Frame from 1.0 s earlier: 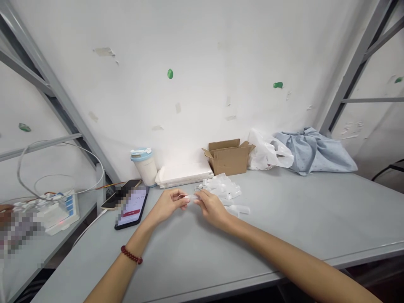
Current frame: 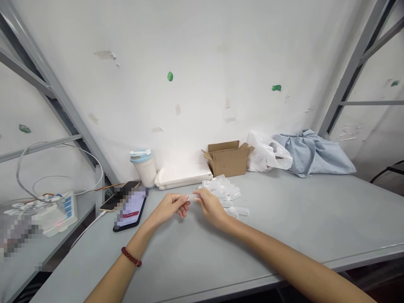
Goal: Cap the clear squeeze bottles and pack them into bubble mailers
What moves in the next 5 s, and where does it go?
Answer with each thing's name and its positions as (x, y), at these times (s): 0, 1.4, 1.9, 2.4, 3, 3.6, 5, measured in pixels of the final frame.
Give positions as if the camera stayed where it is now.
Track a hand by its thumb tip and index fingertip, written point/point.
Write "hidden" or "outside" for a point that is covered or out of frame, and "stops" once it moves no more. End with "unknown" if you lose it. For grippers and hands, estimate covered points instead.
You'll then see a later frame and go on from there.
clear squeeze bottle: (194, 198) (194, 198) (197, 198) (201, 193) (198, 196) (197, 196) (182, 195)
left hand: (192, 195)/(190, 208) (192, 197)/(189, 207) (193, 198)/(195, 203) (190, 193)/(190, 199) (189, 193)/(189, 201) (190, 195)/(189, 202) (174, 197)/(169, 204)
right hand: (197, 197)/(193, 196) (198, 196)/(193, 195) (197, 191)/(199, 200) (199, 192)/(197, 190) (198, 196)/(195, 194) (197, 198)/(194, 196) (207, 196)/(201, 197)

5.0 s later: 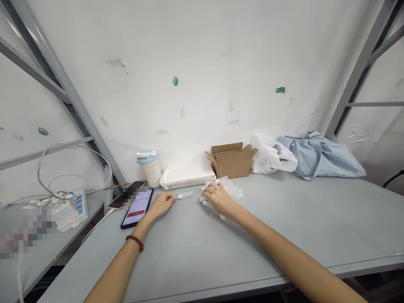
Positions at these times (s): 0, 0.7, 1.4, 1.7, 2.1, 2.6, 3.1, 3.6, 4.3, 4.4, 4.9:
left hand: (178, 197)/(172, 204) (178, 196)/(180, 189) (181, 192)/(182, 189) (188, 194)/(189, 190) (190, 192)/(190, 196) (191, 193)/(191, 196) (191, 194)/(192, 196) (191, 194)/(192, 197) (191, 193)/(191, 196) (191, 194)/(191, 196) (193, 198)/(193, 203)
right hand: (210, 197)/(204, 198) (211, 196)/(203, 194) (208, 194)/(203, 191) (206, 194)/(201, 189) (205, 190)/(202, 191) (205, 189)/(202, 194) (205, 188)/(201, 194) (206, 188)/(202, 194) (204, 188)/(203, 196) (204, 188)/(203, 195) (204, 191)/(204, 199)

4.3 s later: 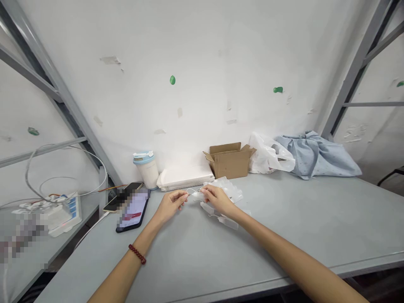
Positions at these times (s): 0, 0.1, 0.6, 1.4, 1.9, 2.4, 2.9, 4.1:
clear squeeze bottle: (198, 194) (198, 194) (199, 198) (199, 195) (197, 198) (189, 202) (180, 199) hidden
clear squeeze bottle: hidden hidden hidden hidden hidden hidden (202, 206) (197, 195)
left hand: (190, 195)/(190, 197) (190, 195)/(190, 197) (191, 199)/(191, 204) (192, 200)/(190, 196) (191, 198)/(190, 204) (182, 207)/(179, 215) (178, 202)/(178, 191) (184, 192)/(185, 202)
right hand: (202, 189)/(201, 197) (202, 189)/(201, 196) (203, 192)/(202, 200) (203, 189)/(203, 198) (202, 191)/(202, 199) (196, 200)/(196, 195) (203, 211)/(203, 207) (200, 197)/(197, 194)

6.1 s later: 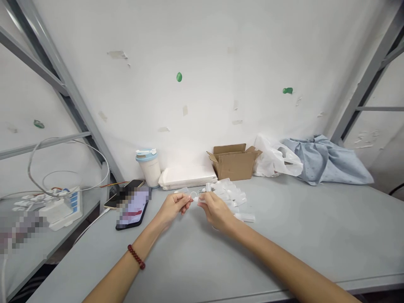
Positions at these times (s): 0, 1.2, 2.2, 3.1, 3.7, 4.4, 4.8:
clear squeeze bottle: (199, 199) (200, 201) (181, 207) (180, 194) hidden hidden hidden
clear squeeze bottle: hidden hidden (229, 231) (207, 211) (205, 204) stops
left hand: (194, 196)/(191, 205) (196, 199)/(192, 209) (175, 212)/(165, 219) (182, 196)/(179, 200) (195, 200)/(192, 205) (194, 202)/(194, 203) (196, 201)/(196, 203)
right hand: (201, 203)/(200, 205) (202, 205)/(200, 206) (220, 212)/(227, 217) (212, 221)/(217, 221) (206, 212)/(202, 203) (201, 204)/(208, 214) (200, 203)/(209, 213)

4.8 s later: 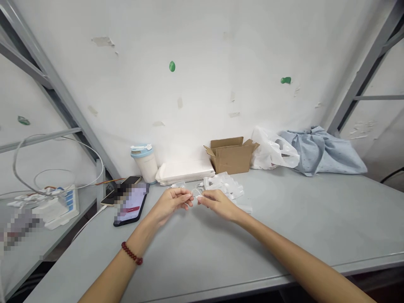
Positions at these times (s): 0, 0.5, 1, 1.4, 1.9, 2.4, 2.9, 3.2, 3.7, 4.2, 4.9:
clear squeeze bottle: (199, 199) (201, 201) (200, 200) (200, 201) (185, 198) (184, 197) hidden hidden hidden hidden hidden
clear squeeze bottle: hidden hidden hidden hidden hidden (207, 185) (206, 185) (202, 188) (200, 192) (199, 193) (198, 200)
left hand: (193, 196)/(194, 197) (199, 197)/(196, 202) (194, 192)/(195, 202) (197, 198)/(195, 207) (175, 202)/(171, 210) (171, 200)/(167, 208) (182, 194)/(180, 184) (192, 189)/(195, 190) (191, 189)/(191, 195) (193, 194)/(191, 201) (193, 199)/(193, 207)
right hand: (198, 197)/(207, 207) (199, 200)/(210, 207) (198, 199)/(209, 206) (198, 201)/(210, 208) (210, 189)/(210, 184) (218, 190)/(210, 188) (217, 190)/(206, 187) (206, 193)/(199, 188) (205, 194)/(197, 190) (204, 195)/(196, 192) (203, 202)/(195, 199)

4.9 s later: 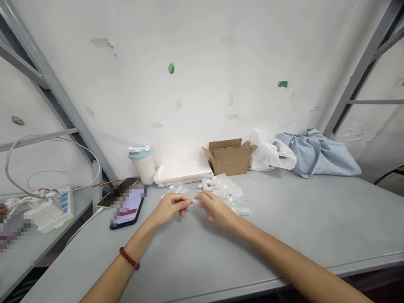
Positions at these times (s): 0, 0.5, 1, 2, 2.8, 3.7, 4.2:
clear squeeze bottle: (196, 202) (196, 205) (194, 201) (193, 200) (184, 196) hidden hidden
left hand: (192, 201)/(191, 209) (194, 204)/(192, 212) (192, 200)/(191, 205) (187, 199)/(182, 208) (178, 201)/(170, 210) (195, 196)/(193, 205) (191, 193)/(187, 204)
right hand: (202, 204)/(193, 201) (202, 208)/(192, 205) (199, 204)/(192, 200) (197, 203)/(194, 197) (200, 199)/(202, 193) (204, 195)/(192, 189) (203, 193)/(200, 191)

